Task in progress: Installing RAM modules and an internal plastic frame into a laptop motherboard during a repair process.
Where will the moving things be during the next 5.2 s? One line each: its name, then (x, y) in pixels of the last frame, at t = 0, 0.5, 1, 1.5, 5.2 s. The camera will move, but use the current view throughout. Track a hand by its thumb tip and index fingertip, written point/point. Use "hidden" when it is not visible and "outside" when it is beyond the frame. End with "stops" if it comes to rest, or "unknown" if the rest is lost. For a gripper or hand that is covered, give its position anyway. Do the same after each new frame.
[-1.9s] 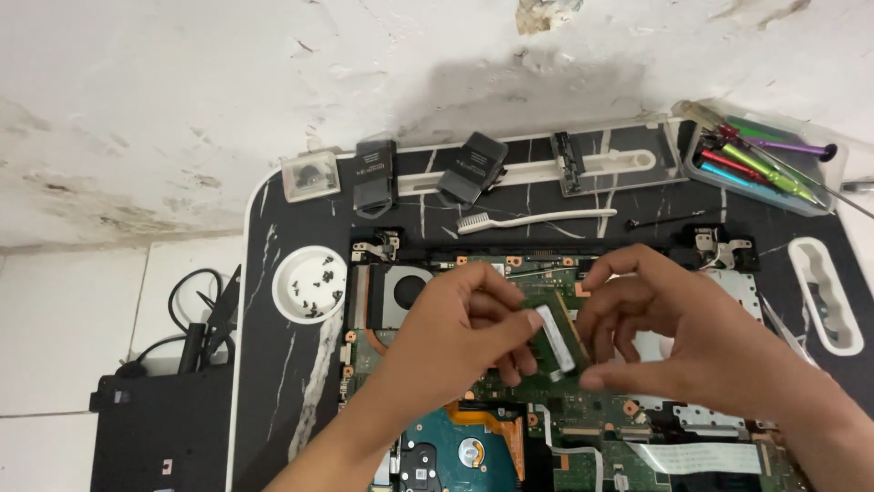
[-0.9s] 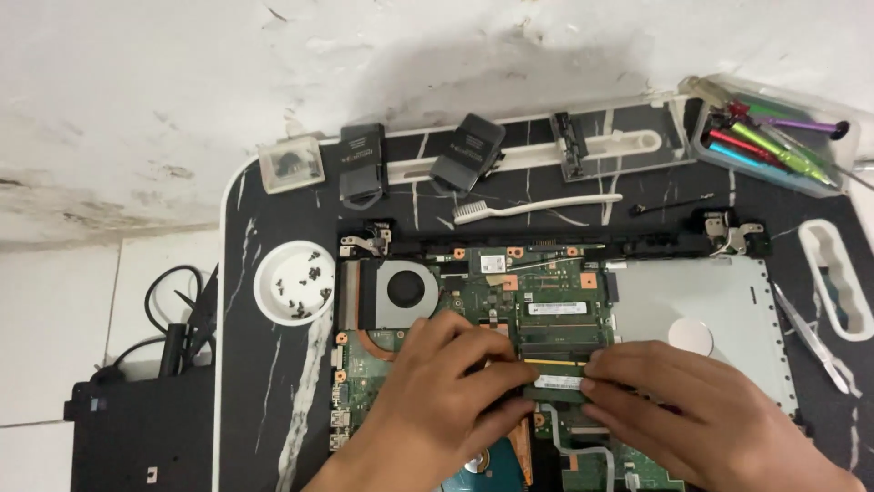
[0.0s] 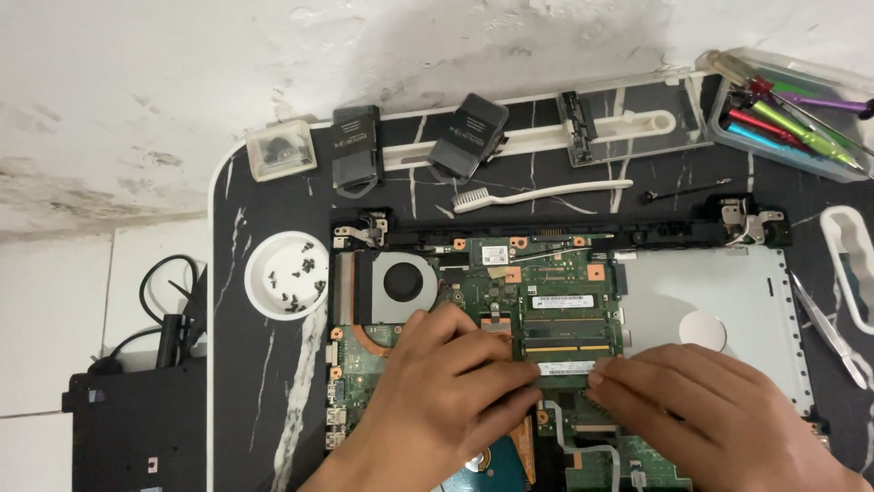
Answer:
left hand: (540, 394)/(541, 371) (540, 391)/(517, 381) (542, 388)/(509, 375) (539, 384)/(502, 368) (376, 340)/(412, 335)
right hand: outside/(584, 382) (604, 411)/(613, 375) (631, 424)/(608, 390) (623, 423)/(609, 392) outside

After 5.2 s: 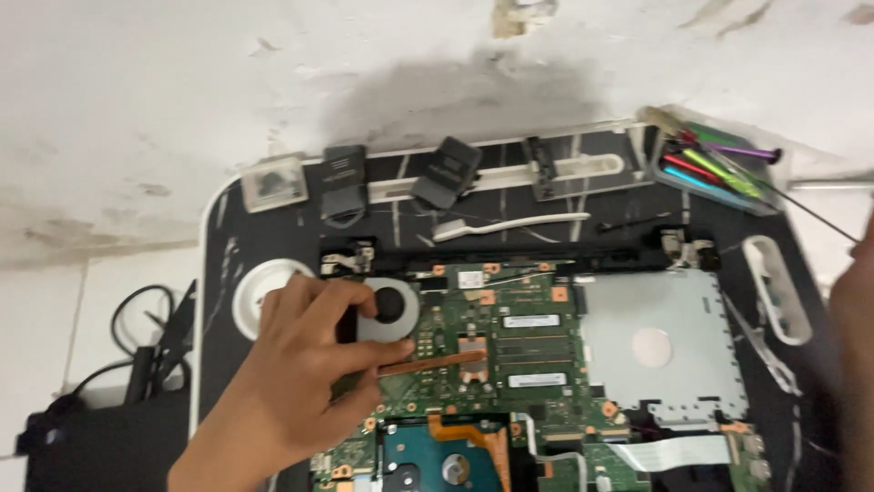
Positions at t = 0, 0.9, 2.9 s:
black laptop bottom cover: (102, 448) (102, 448) outside
left hand: (373, 360)/(406, 355) (387, 353)/(404, 358) (75, 482)/outside
right hand: (873, 222)/outside (857, 212)/(852, 216) unknown

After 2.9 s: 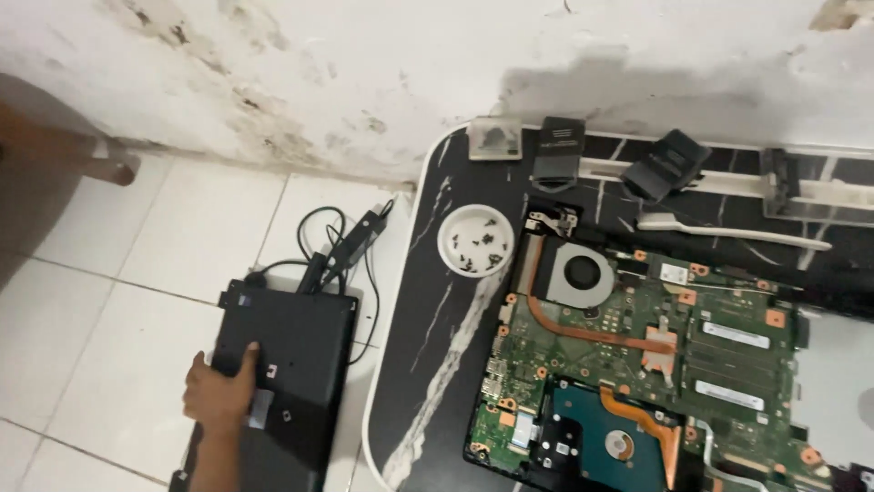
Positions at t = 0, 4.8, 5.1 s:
left hand: (251, 342)/(207, 351) outside outside

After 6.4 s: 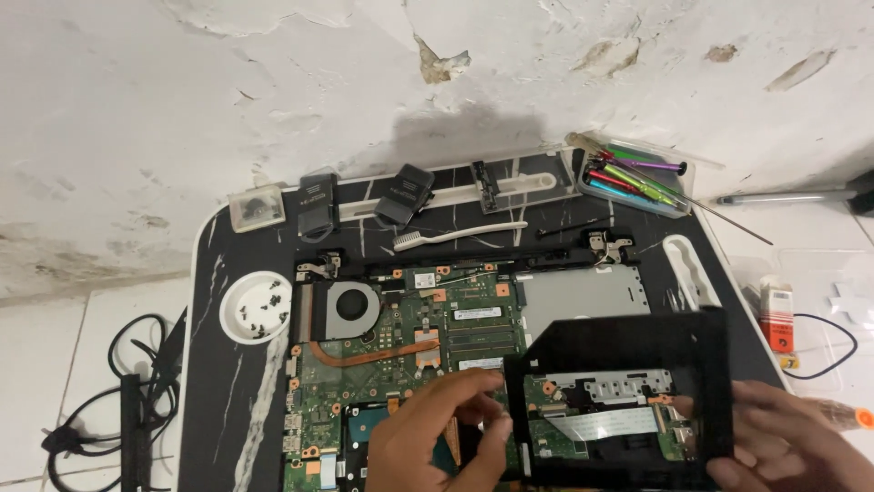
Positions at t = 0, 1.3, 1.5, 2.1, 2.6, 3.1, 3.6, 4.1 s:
black plastic drive bay frame: (621, 399) (564, 441) (572, 441) (580, 446) (583, 433) (583, 448) (578, 444) (572, 431)
left hand: (503, 416)/(502, 374) (448, 400)/(461, 373) (447, 404)/(456, 376) (447, 415)/(464, 392) (447, 424)/(466, 391) (453, 433)/(480, 402) (450, 444)/(461, 397) (455, 478)/(463, 404)
right hand: (719, 461)/(712, 390) outside/(687, 455) outside/(710, 487) outside/(715, 461) outside/(728, 460) outside/(717, 460) outside/(689, 480) outside/(679, 475)

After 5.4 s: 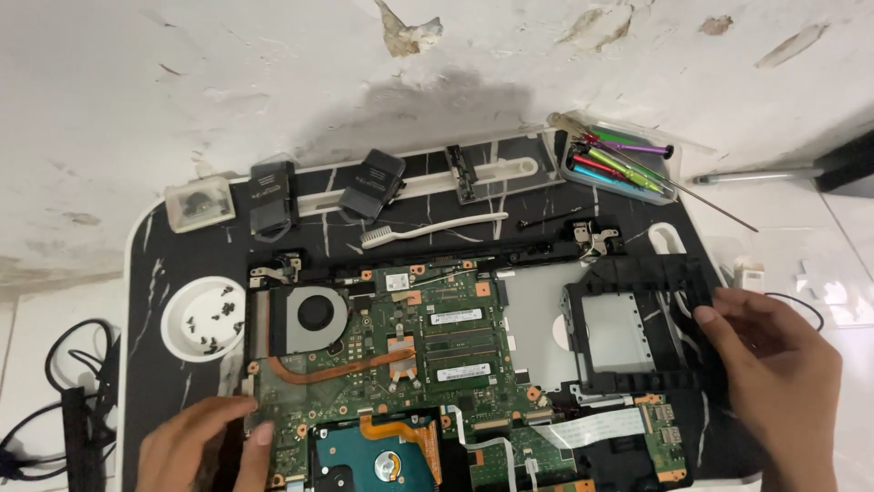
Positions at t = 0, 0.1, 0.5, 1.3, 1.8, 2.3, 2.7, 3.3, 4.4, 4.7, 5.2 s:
black plastic drive bay frame: (642, 328) (639, 326) (624, 325) (687, 346) (623, 324) (624, 326) (599, 325) (616, 321) (625, 320) (717, 326) (654, 322)
left hand: (270, 420)/(263, 402) (275, 420)/(260, 401) (274, 419)/(258, 399) (269, 421)/(249, 393) (267, 420)/(247, 392) (272, 422)/(249, 392) (269, 418)/(246, 389) (272, 416)/(246, 390) (262, 414)/(238, 389) (265, 409)/(245, 381) (270, 404)/(248, 376)
right hand: (705, 311)/(719, 303) (700, 312)/(715, 300) (682, 312)/(696, 294) (789, 391)/(789, 322) (715, 348)/(699, 329) (686, 367)/(708, 317) (679, 366)/(702, 309) (715, 362)/(706, 326) (685, 341)/(680, 306) (734, 347)/(739, 320) (731, 319)/(733, 282)

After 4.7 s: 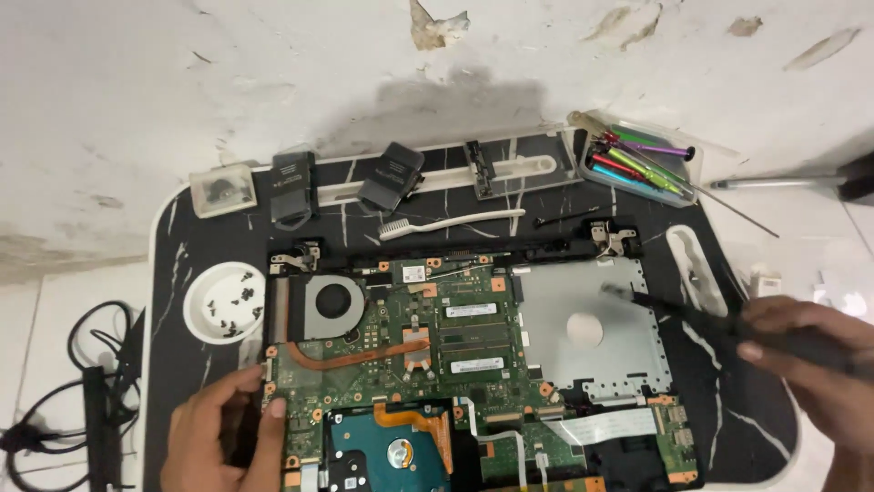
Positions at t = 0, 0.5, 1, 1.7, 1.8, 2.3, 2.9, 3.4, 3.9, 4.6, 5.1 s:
black plastic drive bay frame: (737, 332) (673, 326) (667, 334) (675, 326) (667, 327) (646, 328) (628, 333) stops
right hand: (755, 354)/(760, 327) (753, 326)/(756, 288) (733, 325)/(755, 297) (739, 309)/(755, 293) (731, 312)/(748, 296) (706, 311)/(721, 293) (675, 319)/(697, 295) (673, 328)/(693, 295) (681, 323)/(701, 298) (678, 326)/(696, 297) (684, 319)/(700, 294)

